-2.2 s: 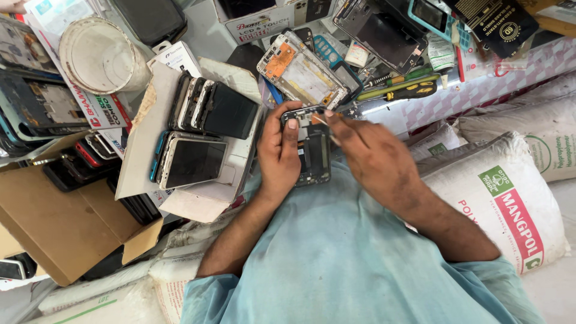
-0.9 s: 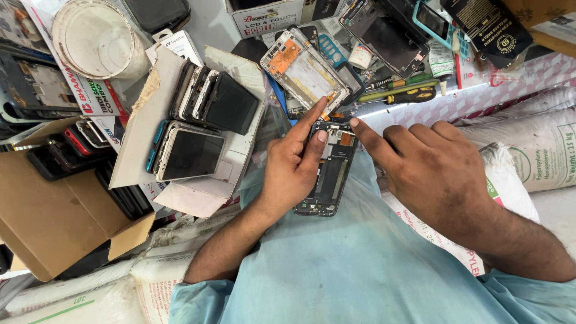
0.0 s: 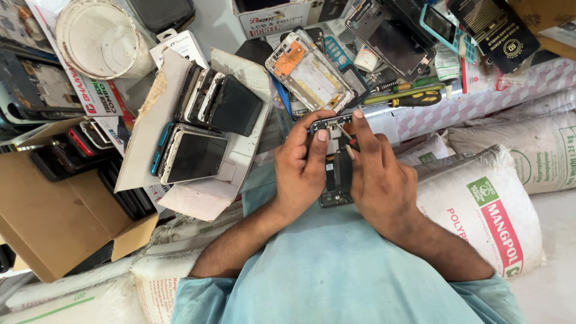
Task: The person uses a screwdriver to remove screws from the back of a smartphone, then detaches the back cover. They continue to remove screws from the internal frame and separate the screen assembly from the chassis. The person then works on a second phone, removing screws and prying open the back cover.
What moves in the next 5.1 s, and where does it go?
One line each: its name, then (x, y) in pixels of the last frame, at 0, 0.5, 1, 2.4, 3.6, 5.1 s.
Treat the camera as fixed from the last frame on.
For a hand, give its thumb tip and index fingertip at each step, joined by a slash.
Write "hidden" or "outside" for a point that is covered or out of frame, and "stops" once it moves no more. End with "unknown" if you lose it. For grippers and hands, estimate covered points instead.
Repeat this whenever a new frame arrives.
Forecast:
black phone chassis: (335, 162) (337, 158) (333, 164) (324, 164) (326, 151) (356, 120)
small red-handled screwdriver: (352, 141) (384, 152) (351, 146) (485, 61) (370, 142) (421, 128)
left hand: (324, 131)/(328, 115) (329, 126)/(331, 107) (334, 129)/(337, 103) (318, 131)/(324, 110) (319, 123)/(321, 98) (319, 125)/(309, 107)
right hand: (353, 154)/(361, 112) (353, 144)/(375, 114) (365, 135)/(350, 122) (448, 60)/(450, 65) (349, 145)/(355, 124) (398, 125)/(407, 111)

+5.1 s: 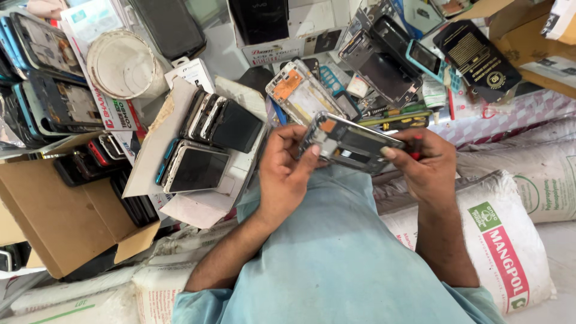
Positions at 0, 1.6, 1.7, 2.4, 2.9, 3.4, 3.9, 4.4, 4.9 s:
white phone screen assembly with copper foil: (301, 95) (301, 95) (301, 95) (320, 98) (335, 125) (319, 154) (323, 158) (323, 158) (330, 161)
small red-handled screwdriver: (415, 154) hidden (383, 51) (347, 138) (375, 163) (350, 155) (345, 144) (345, 148) (362, 145)
left hand: (318, 149)/(309, 132) (326, 178)/(317, 170) (324, 176)/(316, 169) (318, 155)/(311, 147) (311, 148)/(308, 127) (277, 131)/(324, 102) (288, 125)/(328, 111) (290, 125)/(329, 112) (306, 136)/(344, 117)
right hand: (393, 151)/(402, 138) (353, 11)/outside (347, 52)/(359, 29) (328, 141)/(341, 109) (346, 162)/(362, 138) (360, 159)/(353, 136) (341, 156)/(334, 136) (349, 154)/(338, 133) (373, 159)/(356, 143)

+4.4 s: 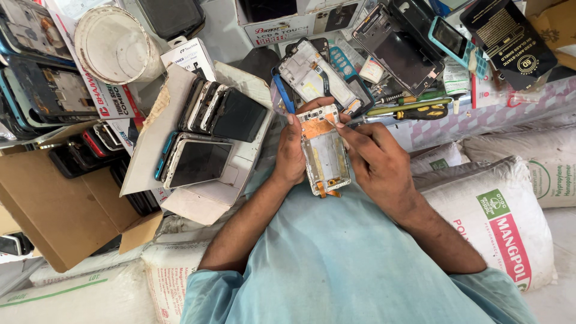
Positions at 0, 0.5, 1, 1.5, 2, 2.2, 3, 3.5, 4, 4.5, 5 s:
white phone screen assembly with copper foil: (323, 150) (331, 154) (333, 156) (326, 162) (328, 161) (327, 161) (329, 158) (326, 164) (325, 161) stops
small red-handled screwdriver: (347, 140) (364, 138) (370, 146) (378, 156) (357, 153) (350, 157) (353, 155) (352, 151) (356, 150) (355, 147) (353, 144)
left hand: (287, 115)/(330, 100) (304, 129)/(345, 106) (317, 137)/(347, 109) (295, 135)/(344, 111) (293, 135)/(344, 111) (290, 134)/(344, 109) (303, 145)/(344, 110) (307, 141)/(345, 118) (293, 131)/(342, 115) (293, 126)/(342, 114) (294, 123)/(341, 113)
right hand: (350, 146)/(339, 124) (376, 153)/(358, 136) (378, 170)/(358, 140) (375, 166)/(355, 147) (363, 168)/(348, 151) (355, 170)/(344, 154) (360, 171)/(346, 152) (355, 162)/(350, 150) (347, 154)/(345, 141) (350, 146)/(342, 136) (353, 140)/(342, 136)

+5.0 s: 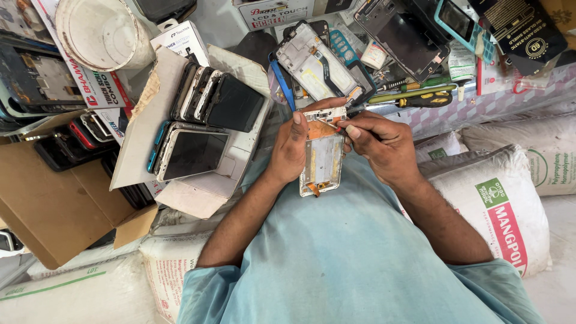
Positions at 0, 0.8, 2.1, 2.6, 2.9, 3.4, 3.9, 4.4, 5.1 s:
white phone screen assembly with copper foil: (322, 152) (318, 148) (315, 160) (315, 156) (316, 160) (317, 156) (308, 152) (303, 155) (314, 149)
small red-handled screwdriver: (353, 134) (368, 125) (318, 147) (356, 132) (330, 133) (358, 136) (383, 108) (372, 96) (344, 140)
left hand: (291, 114)/(341, 102) (295, 114)/(335, 93) (307, 117)/(338, 100) (297, 112)/(337, 103) (297, 113)/(335, 102) (298, 112)/(334, 101) (276, 117)/(318, 99) (274, 123)/(312, 104) (275, 118)/(326, 98)
right hand: (353, 131)/(342, 126) (353, 126)/(359, 104) (327, 141)/(324, 111) (337, 121)/(334, 106) (326, 130)/(326, 112) (343, 122)/(344, 111) (361, 103)/(364, 99) (355, 89)/(356, 80) (344, 149)/(336, 132)

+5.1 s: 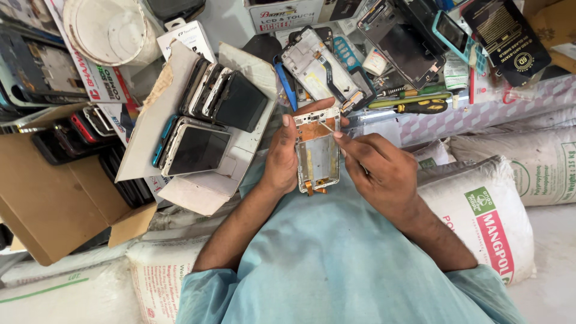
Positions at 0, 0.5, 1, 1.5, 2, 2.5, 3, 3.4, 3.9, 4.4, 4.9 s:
white phone screen assembly with copper foil: (318, 150) (322, 151) (320, 149) (315, 159) (298, 168) (301, 174) (309, 178) (324, 190) (329, 195) stops
small red-handled screwdriver: (347, 142) (362, 137) (359, 137) (381, 141) (341, 153) (348, 157) (354, 163) (369, 167) (376, 172) (384, 177) (386, 178)
left hand: (282, 118)/(330, 101) (291, 123)/(339, 109) (293, 119)/(338, 107) (289, 110)/(312, 125) (317, 118)/(329, 152) (322, 122)/(329, 161) (324, 123)/(330, 158) (337, 135)/(338, 155) (343, 144)/(341, 159) (343, 143)/(342, 159) (342, 142)/(337, 157)
right hand: (346, 151)/(340, 134) (364, 147)/(356, 126) (363, 145)/(356, 126) (369, 143)/(372, 124) (346, 162)/(343, 142) (348, 163)/(345, 143) (360, 166)/(351, 159) (365, 171)/(372, 159) (375, 175)/(374, 165) (373, 178)/(379, 169) (372, 180)/(378, 168)

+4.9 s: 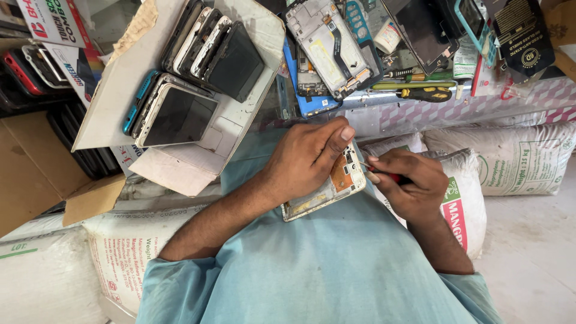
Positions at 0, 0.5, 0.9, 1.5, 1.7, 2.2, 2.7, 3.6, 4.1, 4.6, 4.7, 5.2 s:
white phone screen assembly with copper foil: (325, 186) (327, 184) (327, 180) (326, 163) (324, 165) (325, 175) (318, 191) (318, 174) (317, 174) (324, 158) (330, 155) (319, 142)
small red-handled screwdriver: (384, 174) (373, 165) (372, 158) (366, 171) (363, 174) (365, 184) (355, 192) (386, 139) (381, 132) (529, 60) outside outside
left hand: (351, 131)/(337, 145) (352, 130)/(338, 142) (350, 127)/(344, 122) (331, 161)/(341, 137) (323, 168)/(342, 139) (327, 181)/(339, 152) (331, 178)/(341, 168) (344, 141)/(347, 135) (340, 132)/(339, 130) (337, 131)/(342, 120) (342, 142)/(344, 124) (314, 124)/(307, 119)
right hand: (369, 174)/(377, 162) (381, 168)/(369, 164) (379, 162)/(367, 155) (361, 174)/(356, 162) (357, 178)/(355, 164) (359, 188)/(357, 173) (354, 199)/(354, 185) (355, 154)/(365, 123) (349, 140)/(351, 132) (492, 38)/(503, 42) outside outside

